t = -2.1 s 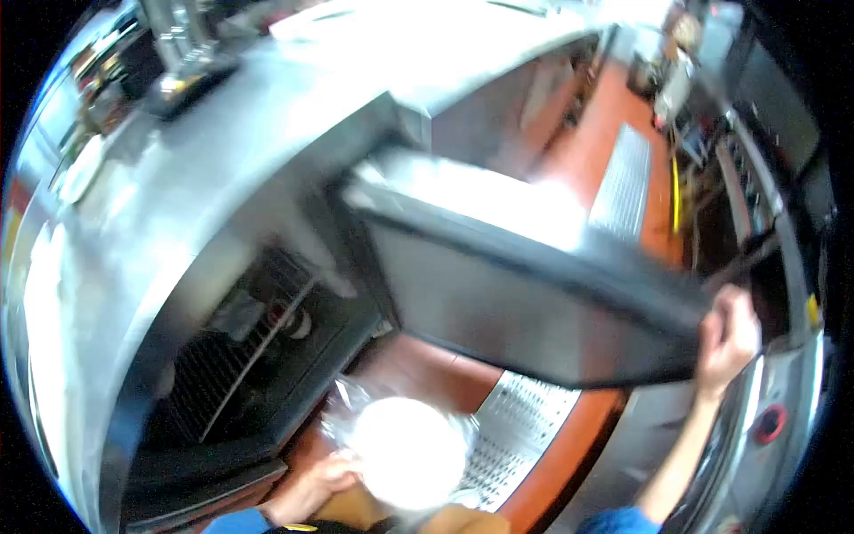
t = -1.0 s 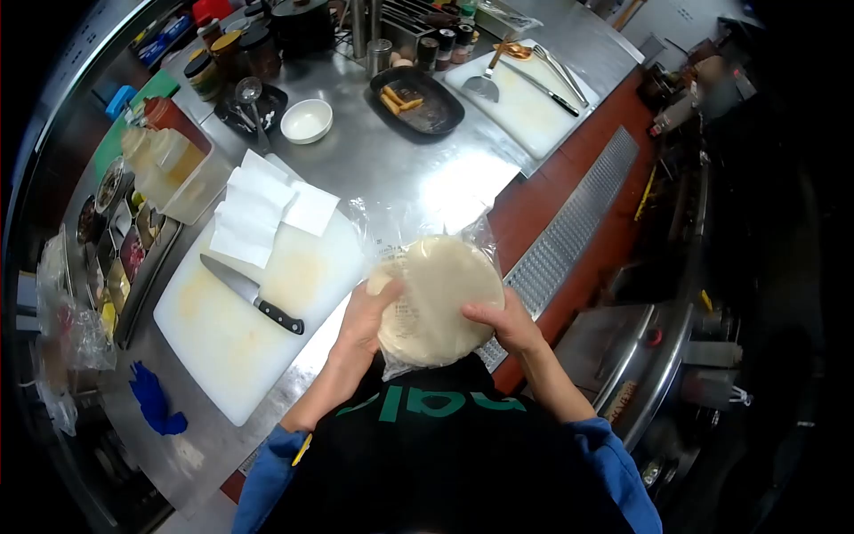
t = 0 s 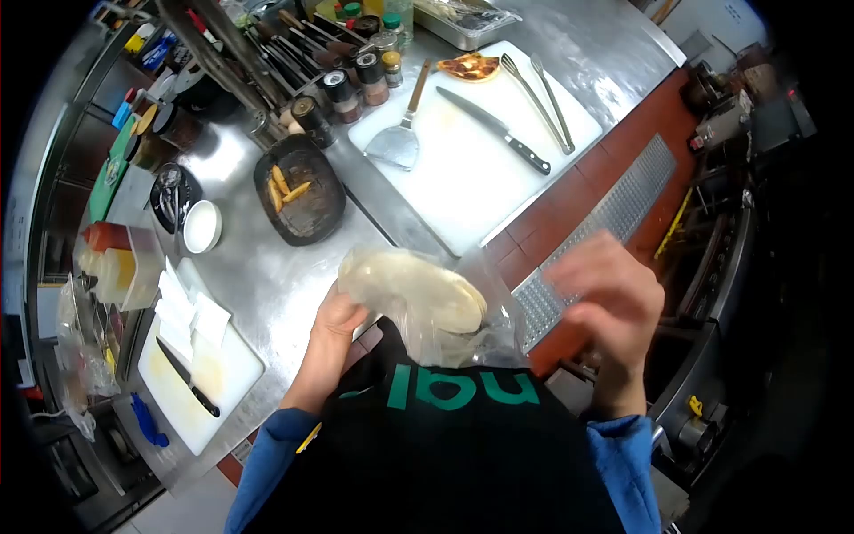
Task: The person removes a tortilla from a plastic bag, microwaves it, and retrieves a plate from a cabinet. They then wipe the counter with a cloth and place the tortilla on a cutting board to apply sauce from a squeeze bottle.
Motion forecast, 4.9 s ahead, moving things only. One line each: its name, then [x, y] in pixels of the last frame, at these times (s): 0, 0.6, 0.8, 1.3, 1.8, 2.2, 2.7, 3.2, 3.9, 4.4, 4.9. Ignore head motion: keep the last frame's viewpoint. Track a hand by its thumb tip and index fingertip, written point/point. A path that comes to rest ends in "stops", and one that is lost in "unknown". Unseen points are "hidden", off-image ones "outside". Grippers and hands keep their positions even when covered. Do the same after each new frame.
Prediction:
plastic bag of tortillas: [420, 296] [445, 217] [451, 212] [442, 218] [443, 216] [447, 216] [460, 194] [458, 178] [456, 180] [455, 183] [388, 230]
left hand: [359, 282]/[386, 251] [356, 201]/[409, 193] [366, 184]/[415, 187] [368, 183]/[409, 199] [378, 178]/[410, 195] [386, 180]/[414, 201] [386, 191]/[424, 188] [419, 188]/[434, 192] [431, 203]/[434, 197] [435, 199]/[429, 191] [360, 240]/[354, 226]
right hand: [552, 335]/[550, 290] [475, 209]/[458, 179] [490, 211]/[476, 192] [493, 213]/[477, 197] [480, 207]/[463, 196] [488, 203]/[468, 191] [491, 170]/[475, 170] [490, 170]/[491, 155] [488, 167]/[491, 163] [500, 153]/[494, 161] [420, 194]/[357, 116]

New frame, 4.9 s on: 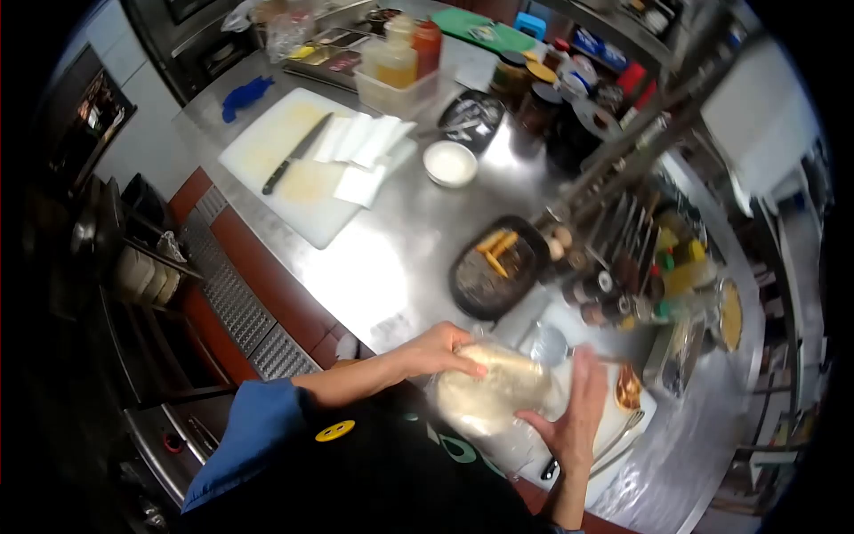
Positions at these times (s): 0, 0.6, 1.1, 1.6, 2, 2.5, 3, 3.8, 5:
plastic bag of tortillas: [491, 391] [317, 214] [234, 131] [231, 98] [242, 45] outside hidden hidden hidden
black-handled knife: [552, 466] [552, 466] [552, 466] [552, 466] [552, 466] [552, 466] [552, 466] [423, 133] [550, 408]
left hand: [480, 371]/[489, 356] [286, 222]/[312, 213] [216, 130]/[231, 131] [217, 94]/[231, 97] [231, 19]/[248, 26] outside [223, 25]/outside [217, 92]/[225, 84] [356, 144]/[349, 123]
right hand: [524, 413]/[587, 355] [338, 225]/[344, 229] outside outside [248, 33]/[266, 31] outside outside outside [280, 376]/[291, 387]

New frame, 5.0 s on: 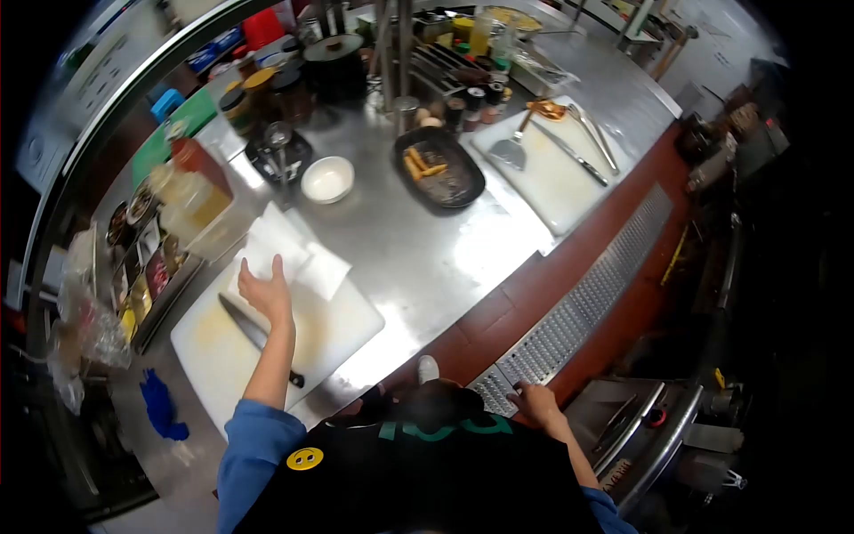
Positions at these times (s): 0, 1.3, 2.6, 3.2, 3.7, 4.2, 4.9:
small white bowl: [327, 179] [327, 191] outside [112, 530] hidden hidden hidden
left hand: [279, 263]/[249, 266] [475, 529]/[478, 533] outside outside/[119, 531] unknown
right hand: [507, 395]/[516, 388] [350, 203]/[347, 188] outside unknown

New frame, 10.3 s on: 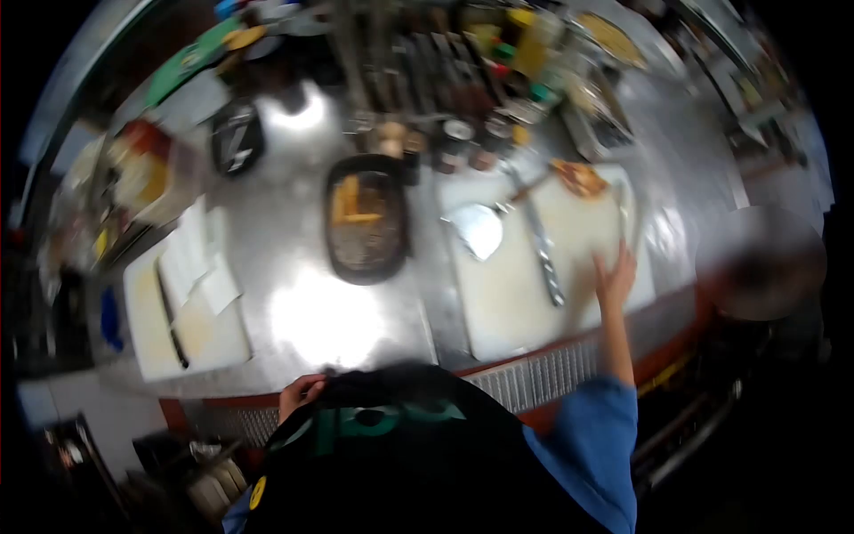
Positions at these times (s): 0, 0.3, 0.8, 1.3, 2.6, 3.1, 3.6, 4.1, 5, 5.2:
black-handled knife: [538, 240] [550, 239] [570, 232] [577, 247] stops
slotted metal tongs: [624, 220] [624, 220] [624, 220] [624, 220] [756, 343] [765, 391] [756, 431] [709, 489] [474, 466] [397, 436]
metal cooking utensil: hidden hidden hidden hidden [756, 447] [737, 450] [733, 468] hidden hidden hidden
left hand: [320, 382]/[320, 378] [322, 381]/[322, 377] [312, 358]/[315, 358] [397, 377]/[400, 376] [754, 355]/[745, 353] [764, 393]/[758, 392] [753, 422]/[752, 421] [731, 470]/[725, 482] [544, 511]/[537, 501] outside/[470, 522]
right hand: [593, 260]/[616, 245] [554, 284]/[563, 267] [572, 294]/[595, 279] [447, 501]/[454, 503] [728, 438]/[725, 437] [736, 452]/[729, 471] [719, 473]/[712, 487] [718, 469]/[704, 471] [467, 468]/[458, 456] [427, 436]/[431, 416]

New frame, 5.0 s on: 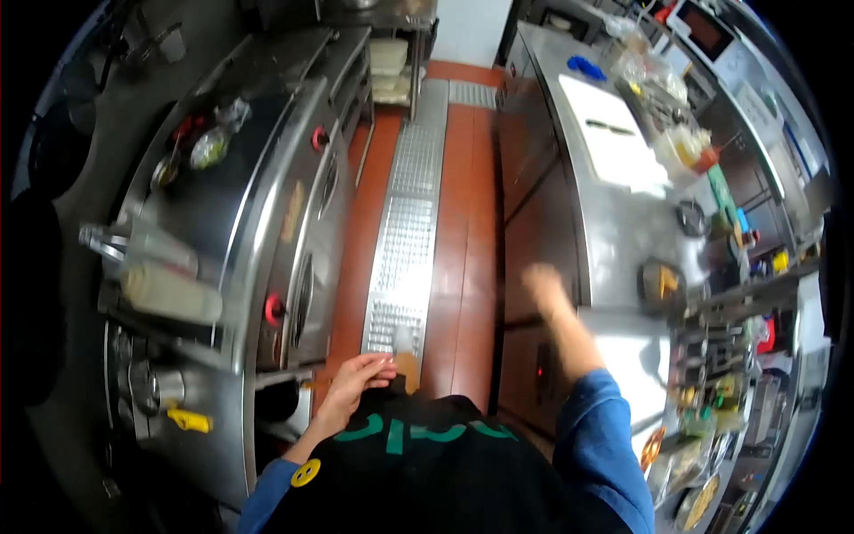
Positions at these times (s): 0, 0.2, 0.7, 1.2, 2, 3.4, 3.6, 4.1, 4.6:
steel mixing bowl: hidden outside outside outside outside outside outside [360, 3] hidden
slotted metal tongs: [477, 300] [510, 236] [473, 37] [478, 34] [471, 5] outside hidden hidden hidden
left hand: [383, 361]/[392, 358] [400, 261]/[409, 268] [483, 73]/[480, 83] [365, 7]/[359, 24] outside [420, 12]/[420, 13] [400, 19]/[401, 19] [351, 23]/[352, 22] unknown
right hand: [515, 287]/[523, 285] [517, 270]/[526, 282] [465, 94]/[469, 84] [474, 59]/[477, 64] [465, 25]/[467, 27] [443, 16]/[456, 13] outside [442, 34]/[452, 40] unknown

